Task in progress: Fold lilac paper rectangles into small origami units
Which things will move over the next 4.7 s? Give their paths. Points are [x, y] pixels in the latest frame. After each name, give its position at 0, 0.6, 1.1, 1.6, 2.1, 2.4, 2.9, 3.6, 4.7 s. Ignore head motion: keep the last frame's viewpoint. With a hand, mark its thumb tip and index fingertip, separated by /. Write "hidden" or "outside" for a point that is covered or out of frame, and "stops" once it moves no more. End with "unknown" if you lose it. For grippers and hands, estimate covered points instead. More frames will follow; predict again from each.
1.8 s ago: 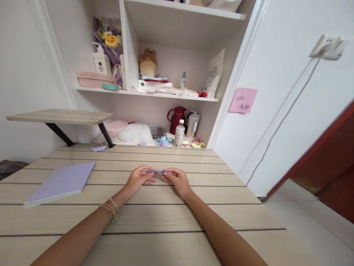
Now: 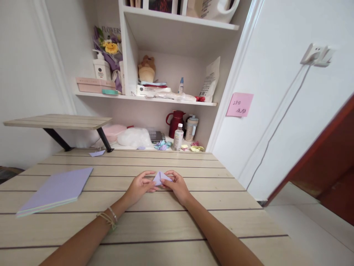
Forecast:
small folded lilac origami piece: [160, 178] [157, 186] [158, 186] [158, 186] [158, 187] [158, 187] [158, 186] [158, 179] [156, 178]
left hand: [156, 183]/[156, 174] [156, 184]/[157, 179] [156, 184]/[155, 181] [156, 183]/[156, 181] [156, 182]/[156, 182] [156, 182]/[155, 182] [155, 181]/[154, 180] [154, 180]/[153, 178] [152, 178]/[151, 175]
right hand: [164, 181]/[165, 176] [160, 189]/[163, 177] [161, 186]/[164, 173] [160, 188]/[163, 174] [160, 189]/[161, 177] [161, 185]/[162, 175] [165, 178]/[164, 178] [163, 179]/[160, 177] [161, 177]/[157, 181]

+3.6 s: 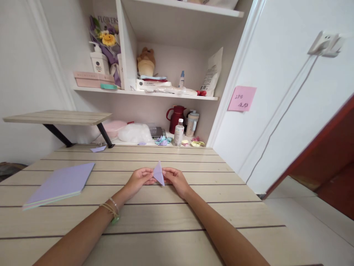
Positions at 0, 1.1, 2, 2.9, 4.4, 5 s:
small folded lilac origami piece: [159, 174] [157, 173] [160, 181] [157, 175] stops

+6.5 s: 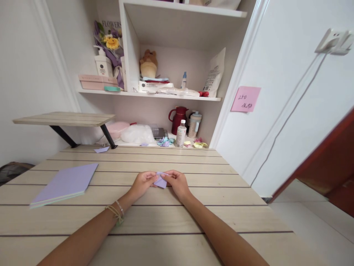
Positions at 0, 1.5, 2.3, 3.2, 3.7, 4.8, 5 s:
small folded lilac origami piece: [160, 180] [160, 173] [160, 174] stops
left hand: [159, 178]/[160, 178] [157, 176]/[155, 169] [157, 176]/[158, 176] [158, 176]/[156, 172] [161, 182]/[161, 177] stops

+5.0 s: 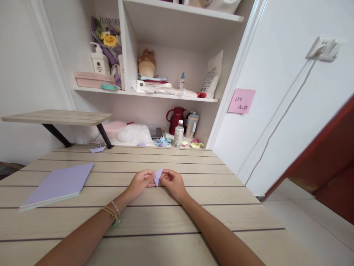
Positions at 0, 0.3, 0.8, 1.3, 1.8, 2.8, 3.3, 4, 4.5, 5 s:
left hand: [157, 176]/[157, 176] [156, 175]/[156, 176] [161, 181]/[161, 176] [158, 179]/[157, 175] [157, 176]/[157, 175] [159, 183]/[155, 173] [158, 178]/[160, 179] [156, 177]/[158, 178] [156, 174]/[156, 175] [155, 173]/[155, 174]

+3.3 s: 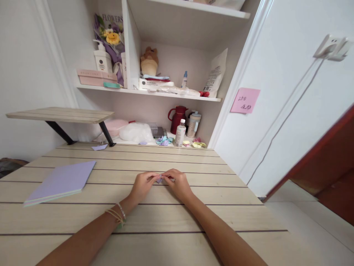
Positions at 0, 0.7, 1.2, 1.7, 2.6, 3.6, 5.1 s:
left hand: [159, 177]/[162, 178] [158, 176]/[160, 176] [157, 173]/[157, 174] [157, 172]/[156, 172] [158, 173]/[158, 175] [160, 175]/[160, 176] [163, 182]/[161, 172]

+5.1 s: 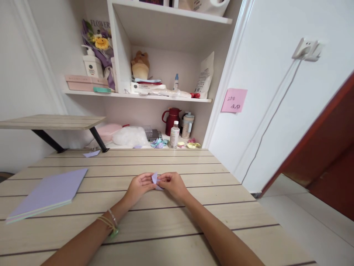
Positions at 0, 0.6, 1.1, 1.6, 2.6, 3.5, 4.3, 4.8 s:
small folded lilac origami piece: [155, 180] [153, 179] [150, 176] [153, 173] [189, 155] hidden hidden hidden
lilac paper sheet: [51, 192] [51, 192] [51, 192] [51, 192] [51, 192] [53, 188] [149, 161] [152, 178]
left hand: [157, 186]/[155, 176] [154, 180]/[150, 178] [154, 181]/[150, 172] [146, 173]/[146, 170] [120, 171]/[119, 164] [82, 178]/[87, 179] [137, 165]/[134, 164] [141, 174]/[140, 171]
right hand: [157, 184]/[156, 181] [155, 182]/[160, 175] [157, 181]/[161, 174] [162, 175]/[162, 173] [194, 159]/[193, 160] [205, 163]/[206, 158] [165, 176]/[167, 161] [168, 172]/[166, 170]

